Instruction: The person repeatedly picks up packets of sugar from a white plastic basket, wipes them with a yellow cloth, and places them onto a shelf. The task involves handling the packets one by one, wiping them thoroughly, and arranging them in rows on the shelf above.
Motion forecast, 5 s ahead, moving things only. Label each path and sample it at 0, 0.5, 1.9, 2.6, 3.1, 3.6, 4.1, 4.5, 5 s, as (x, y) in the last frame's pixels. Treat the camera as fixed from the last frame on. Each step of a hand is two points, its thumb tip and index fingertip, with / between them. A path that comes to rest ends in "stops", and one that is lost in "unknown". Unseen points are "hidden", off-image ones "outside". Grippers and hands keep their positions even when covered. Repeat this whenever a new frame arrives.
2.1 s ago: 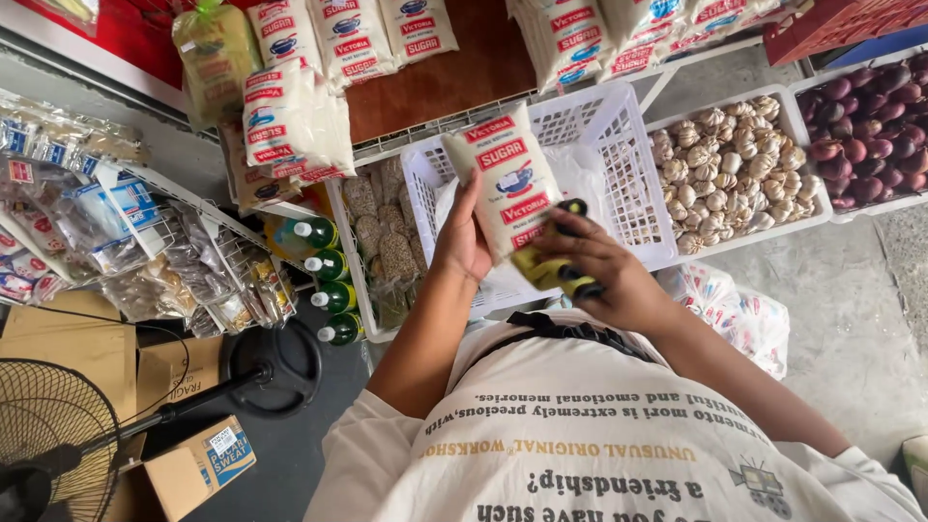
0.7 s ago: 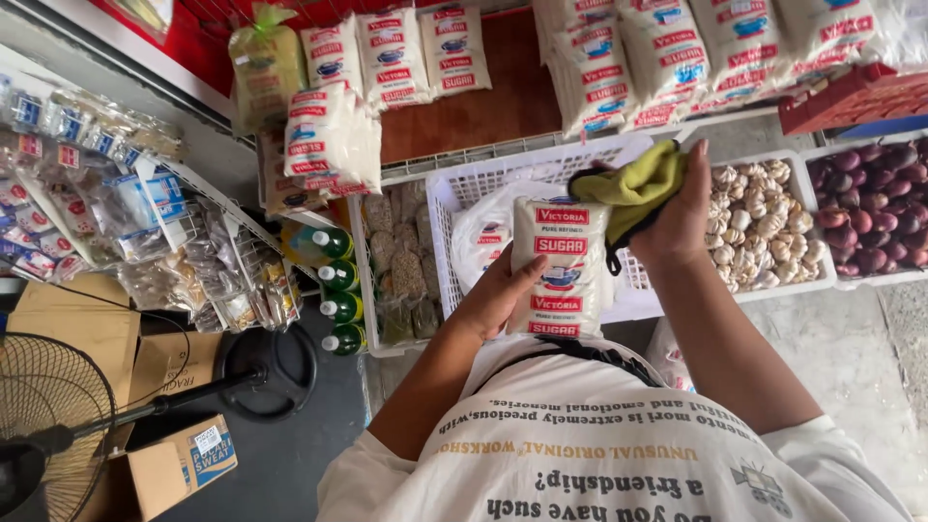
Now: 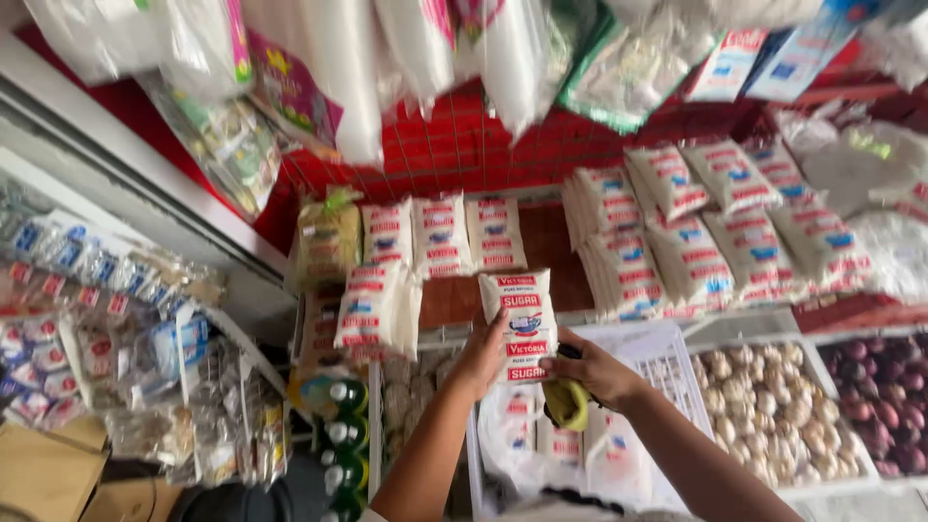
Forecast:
yellow cloth with black trim: (566, 399) (529, 274) (592, 485) (608, 473) (611, 475) (626, 472) (622, 454) (637, 420) (564, 357)
white Victoria sugar packet: (521, 325) (494, 211) (514, 232) stops
white Victoria sugar packet: (561, 447) (561, 447) (561, 447) (567, 417) (567, 405) (594, 414) (595, 392) (580, 397) (580, 383)
left hand: (502, 311)/(521, 307) (482, 242)/(483, 236) (555, 447)/(554, 432) (577, 453)/(574, 443) (595, 448)/(587, 448) (611, 452)/(590, 452) (592, 421)/(576, 410) (565, 402)/(575, 403) (539, 358)/(575, 362)
right hand: (544, 364)/(532, 340) (511, 240)/(510, 233) (565, 443)/(560, 442) (605, 431)/(621, 415) (607, 436)/(628, 418) (617, 433)/(618, 439) (613, 413)/(609, 414) (635, 378)/(622, 384) (563, 375)/(563, 334)

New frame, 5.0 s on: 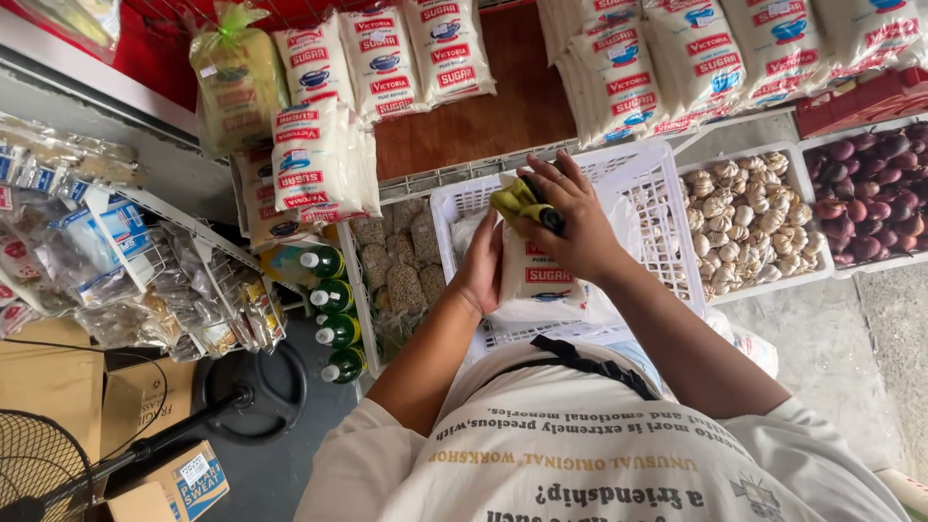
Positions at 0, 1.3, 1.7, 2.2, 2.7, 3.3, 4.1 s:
yellow cloth with black trim: (525, 206) (626, 212) (518, 222) (501, 193) (563, 221) (537, 247) (534, 238)
white Victoria sugar packet: (542, 264) (563, 233) (528, 239) (524, 275) (499, 263) (475, 256) (429, 119)
left hand: (495, 207)/(538, 203) (562, 238)/(524, 188) (497, 193)/(543, 185) (490, 210)/(540, 193) (462, 214)/(521, 211) (442, 214)/(493, 217) (408, 114)/(372, 66)
right hand: (523, 228)/(522, 176) (591, 213)/(579, 201) (530, 293)/(527, 232) (514, 239)/(504, 185) (561, 218)/(550, 222) (538, 265)/(543, 262) (446, 94)/(436, 86)

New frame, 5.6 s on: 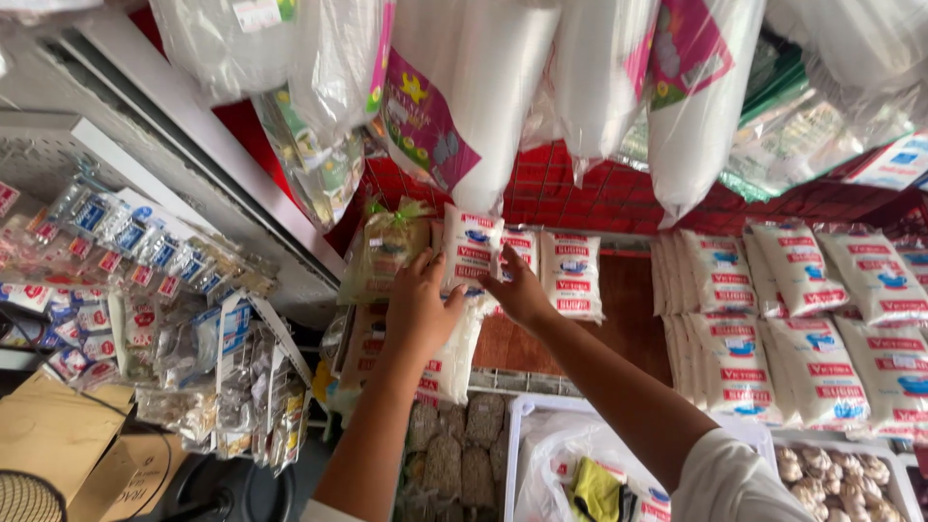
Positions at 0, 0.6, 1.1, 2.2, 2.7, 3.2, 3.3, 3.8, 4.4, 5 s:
yellow cloth with black trim: (599, 490) (599, 490) (599, 490) (599, 490) (599, 509) outside outside (590, 511) (591, 520) outside
white Victoria sugar packet: (471, 254) (484, 258) (466, 254) (454, 275) stops
left hand: (461, 293)/(441, 256) (545, 337)/(536, 301) (494, 293)/(503, 263) outside/(585, 519) outside outside (558, 518)/(544, 514) (559, 501)/(554, 464) outside/(567, 505) outside/(569, 519)
right hand: (482, 277)/(507, 244) (602, 437)/(593, 428) (593, 404)/(584, 393) outside/(585, 519) outside/(603, 507) outside/(600, 489) outside/(605, 482) outside/(606, 487) (585, 512)/(600, 468) outside/(597, 478)

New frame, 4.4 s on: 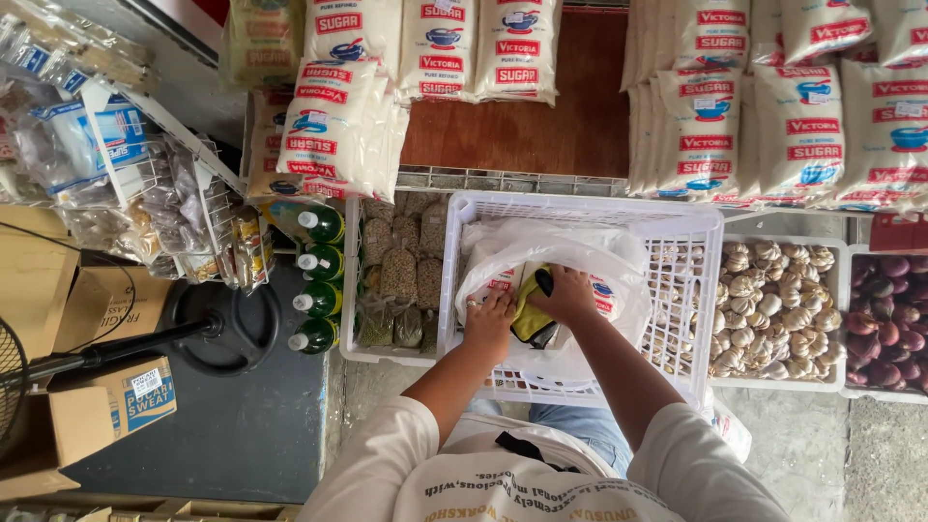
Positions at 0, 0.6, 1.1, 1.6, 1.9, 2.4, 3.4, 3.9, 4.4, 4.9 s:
yellow cloth with black trim: (534, 307) (536, 313) (533, 338) (550, 389) (688, 303) (512, 374) (622, 371) (563, 424) outside (450, 456)
white Victoria sugar packet: hidden hidden (541, 288) (535, 316) (562, 312) (562, 319) (535, 259) (585, 269) (612, 272) (563, 314)
left hand: (504, 330)/(514, 296) (509, 350)/(514, 307) (524, 328)/(512, 286) (533, 315)/(567, 316) (514, 262)/(572, 291) (534, 253)/(589, 271) (493, 242)/(541, 236) (552, 259)/(517, 223) (534, 280)/(578, 264) (500, 262)/(551, 253)
right hand: (528, 301)/(549, 262) (532, 312)/(546, 271) (547, 328)/(545, 306) (599, 332)/(592, 296) (719, 256)/(738, 235) (535, 301)/(558, 227) (684, 311)/(661, 280) (590, 322)/(611, 288) (487, 374)/(524, 300) (587, 256)/(610, 213)

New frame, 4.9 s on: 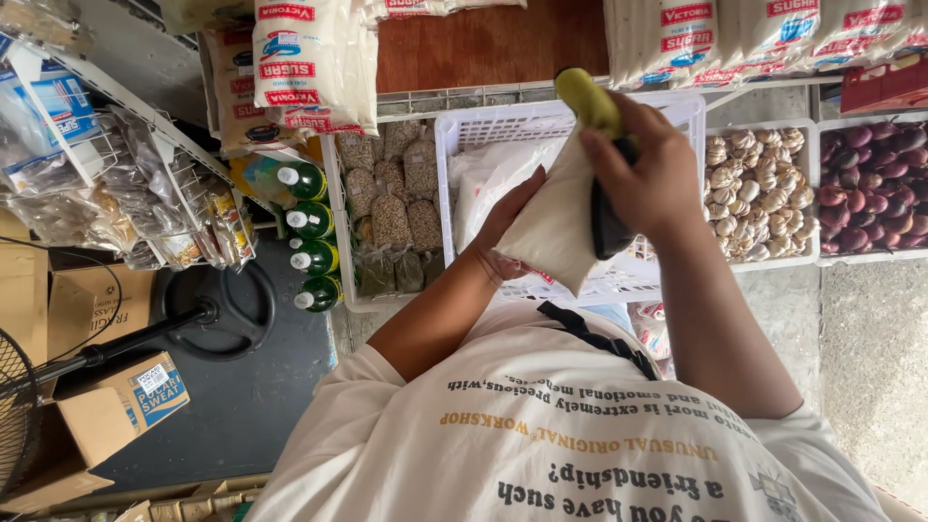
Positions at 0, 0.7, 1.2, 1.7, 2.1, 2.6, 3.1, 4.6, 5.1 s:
yellow cloth with black trim: hidden (562, 252) (470, 213) (470, 213) (470, 213) (470, 213) (470, 213) (543, 211) (548, 202)
white Victoria sugar packet: (563, 218) (518, 190) (529, 185) (499, 82) outside outside outside hidden hidden
left hand: (493, 174)/(543, 157) (477, 162)/(538, 168) (520, 169)/(508, 135) (469, 125)/(444, 98) (378, 4)/outside outside outside (525, 264)/(521, 253) (545, 255)/(537, 231)
right hand: (588, 138)/(604, 92) (547, 232)/(560, 208) (554, 160)/(523, 161) (529, 62)/(500, 69) outside outside outside (542, 244)/(537, 218) (553, 242)/(550, 225)

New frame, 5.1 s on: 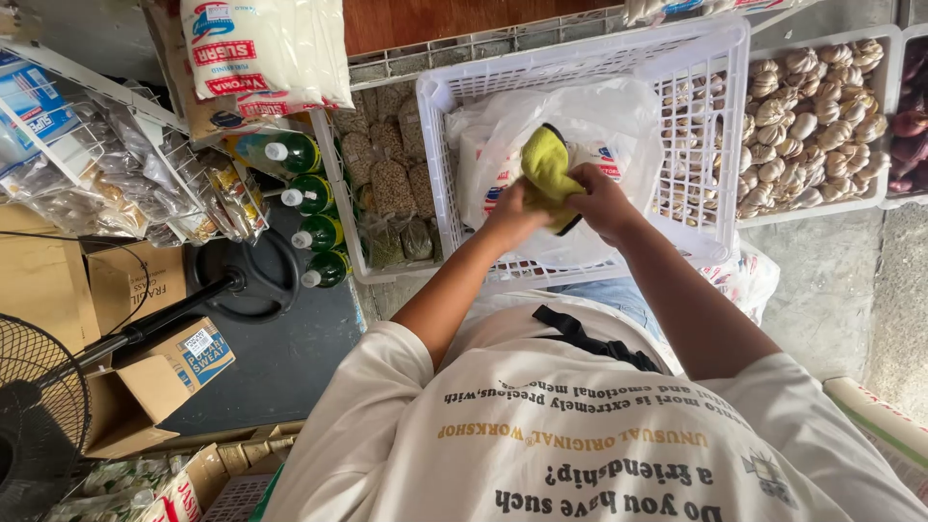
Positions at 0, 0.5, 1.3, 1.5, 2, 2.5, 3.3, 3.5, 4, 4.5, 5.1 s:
yellow cloth with black trim: (548, 174) (567, 197) (554, 204) (524, 218) (517, 208) (531, 208) (617, 306) (637, 314) (638, 209) (519, 236) (561, 277)
white Victoria sugar packet: (497, 188) (494, 181) (489, 169) (484, 188) (493, 188) (513, 190) (556, 175) (559, 185) (571, 162) (539, 159) (535, 120)
left hand: (555, 222)/(547, 192) (554, 193)/(549, 187) (515, 177)/(497, 161) (484, 162)/(467, 146) (489, 161)/(460, 156) (492, 169)/(487, 170) (495, 162)/(546, 164) (514, 174)/(563, 174) (511, 143)/(572, 142) (463, 120)/(538, 118) (503, 131)/(533, 107)
right hand: (567, 203)/(563, 182) (587, 184)/(607, 130) (562, 196)/(550, 178) (509, 202)/(518, 190) (508, 190)/(504, 197) (525, 178)/(519, 188) (595, 185)/(575, 189) (616, 197)/(602, 185) (632, 137)/(623, 74) (523, 221)/(493, 156) (578, 270)/(551, 240)

